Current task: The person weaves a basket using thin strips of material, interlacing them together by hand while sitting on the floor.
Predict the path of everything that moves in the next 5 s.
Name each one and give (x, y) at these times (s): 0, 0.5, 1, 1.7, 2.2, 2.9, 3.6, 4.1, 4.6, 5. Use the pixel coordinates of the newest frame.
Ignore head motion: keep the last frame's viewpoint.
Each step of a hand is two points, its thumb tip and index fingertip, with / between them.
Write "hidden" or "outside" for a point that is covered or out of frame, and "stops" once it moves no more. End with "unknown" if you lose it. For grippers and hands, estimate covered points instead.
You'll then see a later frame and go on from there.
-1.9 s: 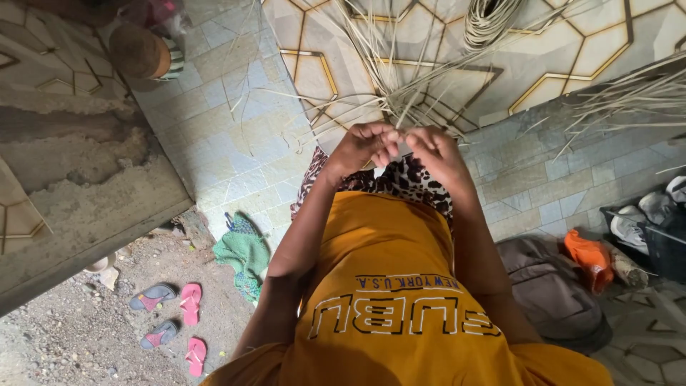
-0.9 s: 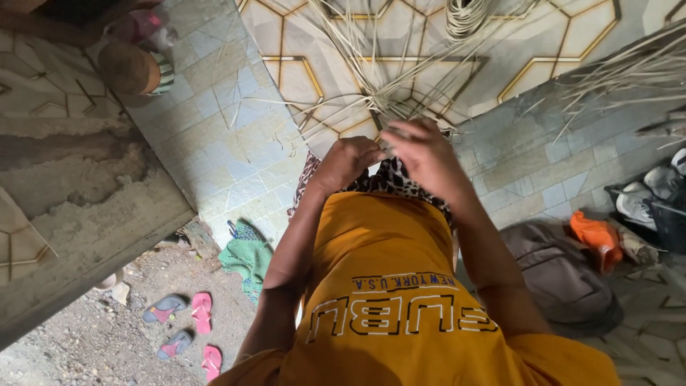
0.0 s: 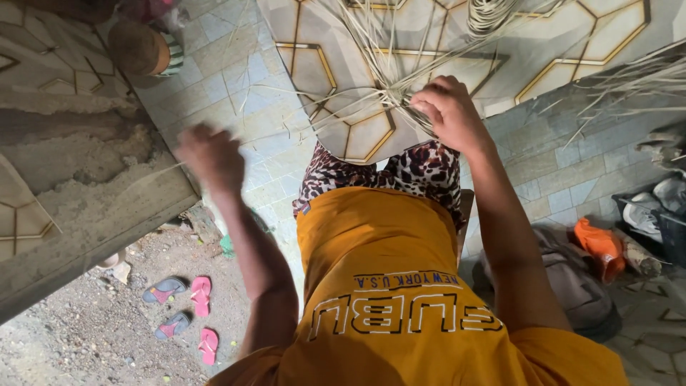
partly woven basket of pale strips: (399, 100) (384, 97) (387, 97) (383, 90) (387, 95) (389, 91) (394, 94) stops
left hand: (240, 140)/(233, 140) (373, 102)/(367, 99) (375, 97)/(373, 109) (374, 100)/(378, 102) (374, 95)/(377, 110) (379, 82)/(381, 91) (379, 87)/(382, 93) (377, 94)/(376, 99) (386, 91)/(386, 94) (382, 91)/(381, 94)
right hand: (417, 105)/(416, 105) (391, 88)/(390, 90) (388, 96)/(388, 95) (377, 89)/(374, 86) unknown

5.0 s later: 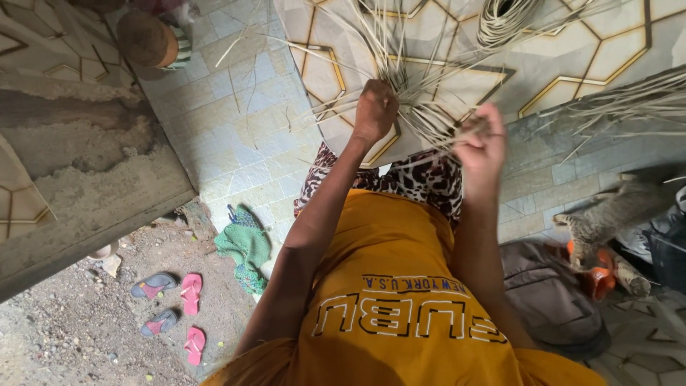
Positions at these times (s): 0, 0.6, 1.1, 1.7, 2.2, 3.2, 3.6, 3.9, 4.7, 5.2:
left hand: (392, 99)/(391, 102) (391, 103)/(396, 108) (395, 101)/(395, 102) (401, 100)/(398, 101) (398, 95)/(397, 104) (399, 93)/(398, 104) (403, 104)/(392, 104) (406, 104)/(395, 108) (405, 105)/(396, 107) (414, 102)/(408, 102)
right hand: (492, 106)/(488, 108) (425, 95)/(421, 71) (415, 106)/(419, 97) (407, 106)/(408, 99) (409, 104)/(408, 99) (407, 122)/(405, 115) (407, 127)/(403, 116) (429, 106)/(437, 74) (419, 107)/(417, 99) (417, 104)/(416, 97)

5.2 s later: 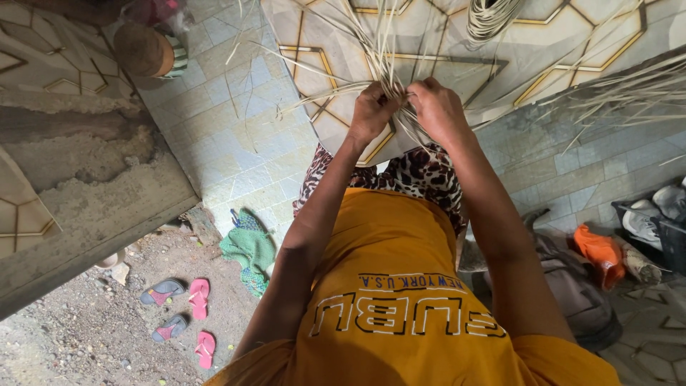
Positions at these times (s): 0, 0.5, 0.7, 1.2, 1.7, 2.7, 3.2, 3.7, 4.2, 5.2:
left hand: (406, 98)/(400, 99) (400, 92)/(391, 100) (396, 91)/(390, 100) (399, 93)/(393, 105) (394, 94)/(390, 105) (395, 107)/(393, 112) (393, 105)/(390, 102) (394, 109)/(390, 106) (405, 108)/(392, 105) (403, 105)/(399, 114)
right hand: (409, 100)/(409, 93) (403, 96)/(405, 94) (406, 96)/(405, 94) (410, 96)/(408, 93) (413, 106)/(413, 103) (409, 118)/(410, 108) (405, 115)/(410, 105) (406, 122)/(404, 114) (405, 133)/(400, 119) (402, 91)/(404, 89)

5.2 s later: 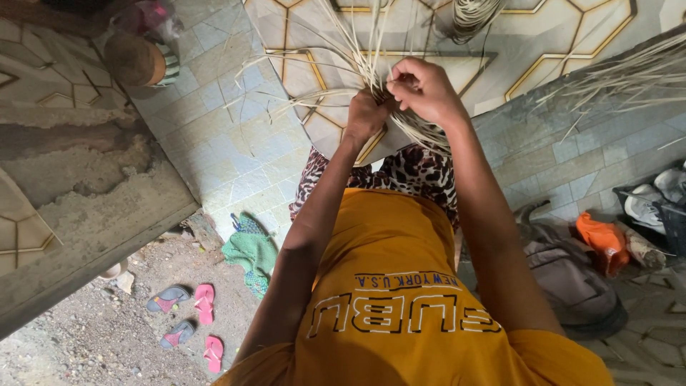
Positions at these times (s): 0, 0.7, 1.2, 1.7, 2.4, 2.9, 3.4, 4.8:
left hand: (394, 102)/(390, 111) (396, 102)/(389, 105) (393, 99)/(394, 107) (396, 98)/(385, 105) (336, 106)/(337, 115) (378, 110)/(379, 103) (381, 107)/(370, 117) (377, 105)/(369, 116)
right hand: (391, 88)/(392, 86) (389, 86)/(390, 88) (389, 74)/(377, 54) (401, 98)/(404, 102) (400, 100)/(400, 100) (396, 99)/(395, 98) (394, 99)/(392, 98) (389, 101)/(394, 98)

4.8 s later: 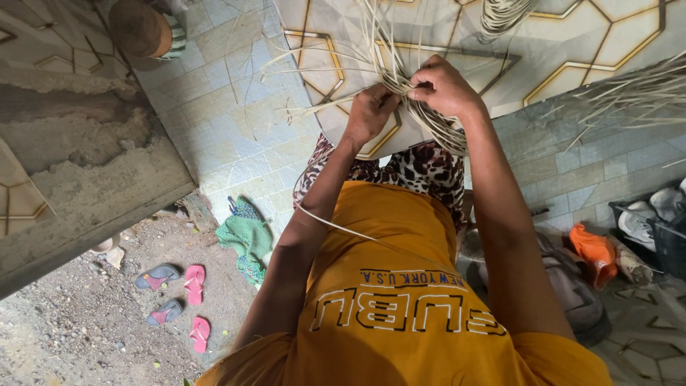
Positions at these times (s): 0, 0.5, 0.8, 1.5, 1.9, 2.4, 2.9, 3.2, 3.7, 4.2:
left hand: (398, 97)/(389, 108) (380, 96)/(387, 99) (396, 98)/(396, 95) (392, 97)/(393, 101) (399, 96)/(394, 101) stops
right hand: (410, 95)/(415, 92) (411, 98)/(420, 97) (411, 96)/(419, 96) (411, 96)/(423, 96) (412, 96)/(419, 96) (410, 91)/(402, 82) (400, 108)/(400, 99) (401, 110)/(398, 101) (413, 97)/(418, 96) (408, 99)/(413, 96)

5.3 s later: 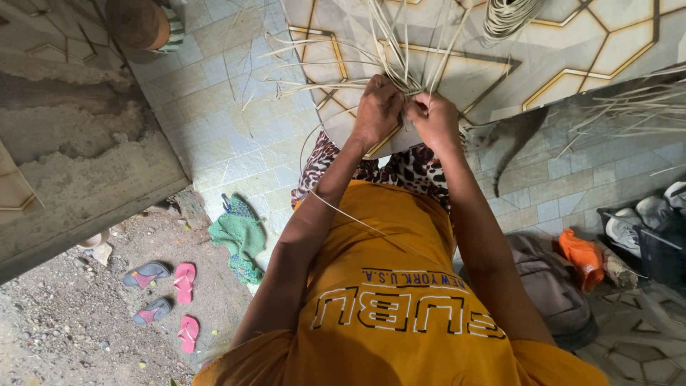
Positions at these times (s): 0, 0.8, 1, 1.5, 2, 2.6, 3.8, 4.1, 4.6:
right hand: (406, 110)/(408, 108) (403, 94)/(398, 85) (404, 98)/(397, 82) (407, 101)/(409, 95) (414, 108)/(422, 111) (417, 104)/(421, 97) (416, 105)/(413, 104) (418, 108)/(416, 105) (404, 108)/(413, 106)

